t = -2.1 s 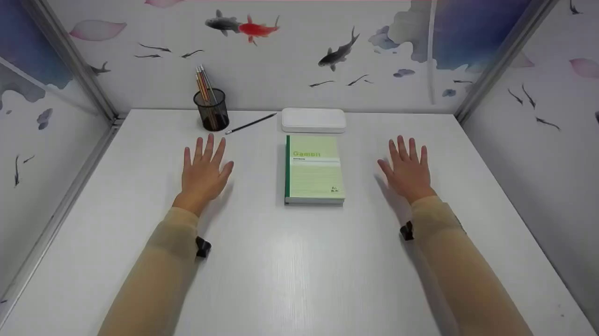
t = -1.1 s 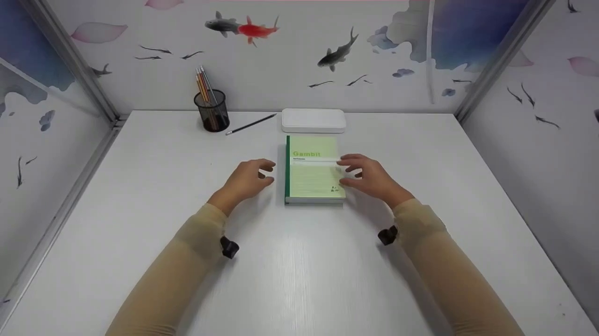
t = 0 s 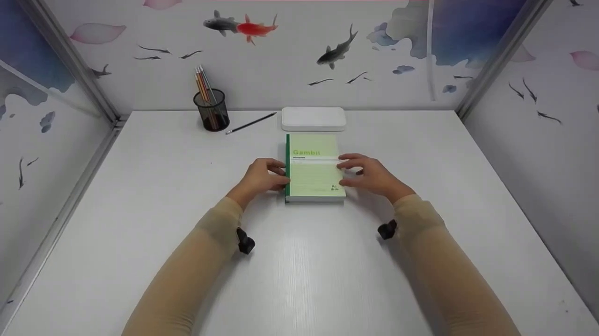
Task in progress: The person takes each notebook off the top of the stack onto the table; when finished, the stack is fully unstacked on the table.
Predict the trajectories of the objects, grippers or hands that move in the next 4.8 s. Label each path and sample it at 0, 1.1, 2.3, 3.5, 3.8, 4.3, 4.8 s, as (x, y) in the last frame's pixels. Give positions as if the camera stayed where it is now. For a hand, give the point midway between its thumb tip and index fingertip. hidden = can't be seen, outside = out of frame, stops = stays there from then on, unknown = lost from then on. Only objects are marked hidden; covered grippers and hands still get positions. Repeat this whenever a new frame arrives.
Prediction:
green Gambit notebook: (314, 164) (310, 164) (286, 162) (248, 167) stops
left hand: (292, 174) (287, 175) (263, 172) (226, 179) (225, 180) (230, 183) (238, 178)

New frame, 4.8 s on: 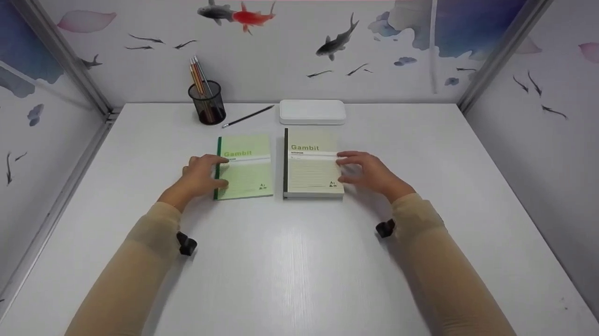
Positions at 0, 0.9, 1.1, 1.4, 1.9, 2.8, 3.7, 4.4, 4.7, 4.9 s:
beige Gambit notebook: (313, 159) (313, 159) (312, 159) (312, 159) (312, 159) (311, 159) (292, 158) (233, 156) (199, 156) (184, 159)
left hand: (235, 173) (291, 171) (291, 172) (291, 174) (289, 175) (287, 171) (266, 171) (208, 172) (176, 172) (162, 174)

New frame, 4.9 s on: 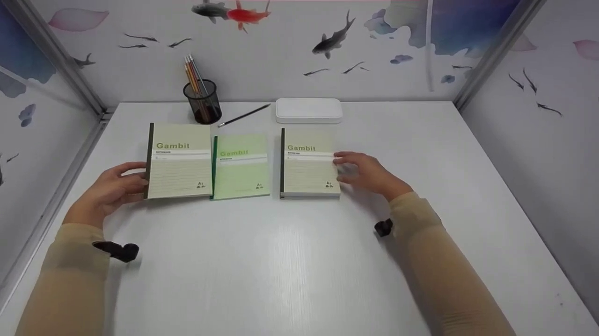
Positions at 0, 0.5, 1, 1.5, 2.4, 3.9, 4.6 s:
beige Gambit notebook: (309, 160) (309, 160) (309, 160) (309, 160) (309, 160) (312, 160) (324, 162)
left hand: (158, 175) (153, 178) (156, 181) (163, 182) (249, 176) (289, 179) (290, 181)
right hand: (340, 172) (340, 172) (340, 172) (340, 172) (340, 172) (340, 161) (354, 160)

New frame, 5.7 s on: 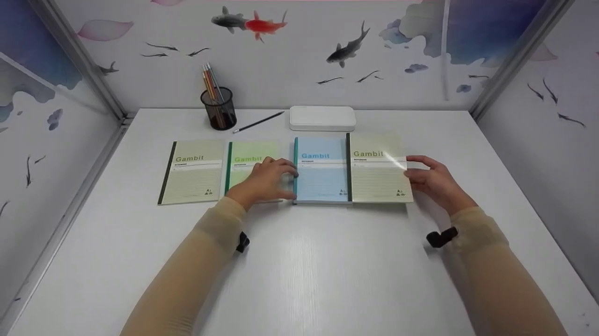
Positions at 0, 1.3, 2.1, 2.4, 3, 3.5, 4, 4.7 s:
blue Gambit notebook: (322, 168) (322, 168) (322, 168) (322, 168) (324, 167) (323, 168) (324, 168) (338, 172)
right hand: (408, 167) (408, 175) (401, 176) (379, 172) (351, 166) (349, 169) (352, 169) (369, 167)

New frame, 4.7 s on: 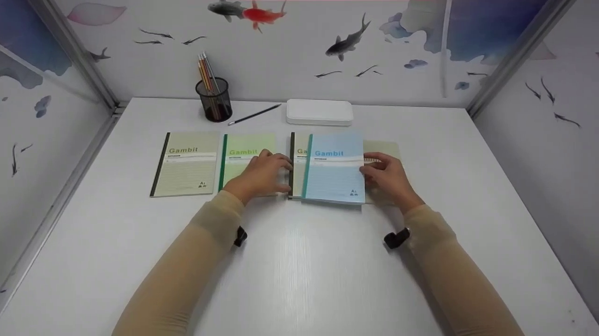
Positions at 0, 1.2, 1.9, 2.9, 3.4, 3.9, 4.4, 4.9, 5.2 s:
blue Gambit notebook: (334, 167) (403, 164) (437, 170) stops
right hand: (365, 163) (434, 165) (465, 170) (461, 175) (457, 177) (401, 175) (359, 170) (346, 163) (345, 164)

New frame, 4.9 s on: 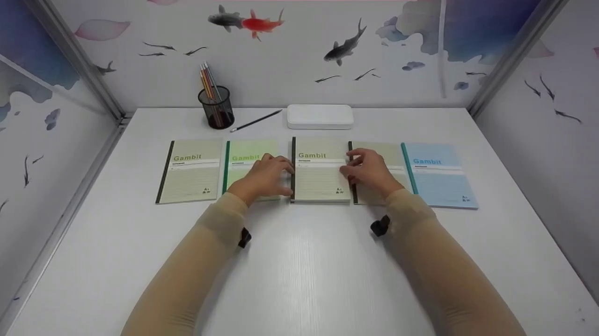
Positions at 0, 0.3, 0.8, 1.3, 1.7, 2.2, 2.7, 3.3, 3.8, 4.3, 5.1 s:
beige Gambit notebook: (320, 167) (320, 167) (322, 167) (328, 171) (331, 177) (334, 183) (334, 204) (333, 240) (330, 255) stops
right hand: (347, 165) (346, 167) (349, 166) (357, 166) (360, 172) (364, 178) (366, 197) (366, 232) (362, 242) (359, 247) (352, 214)

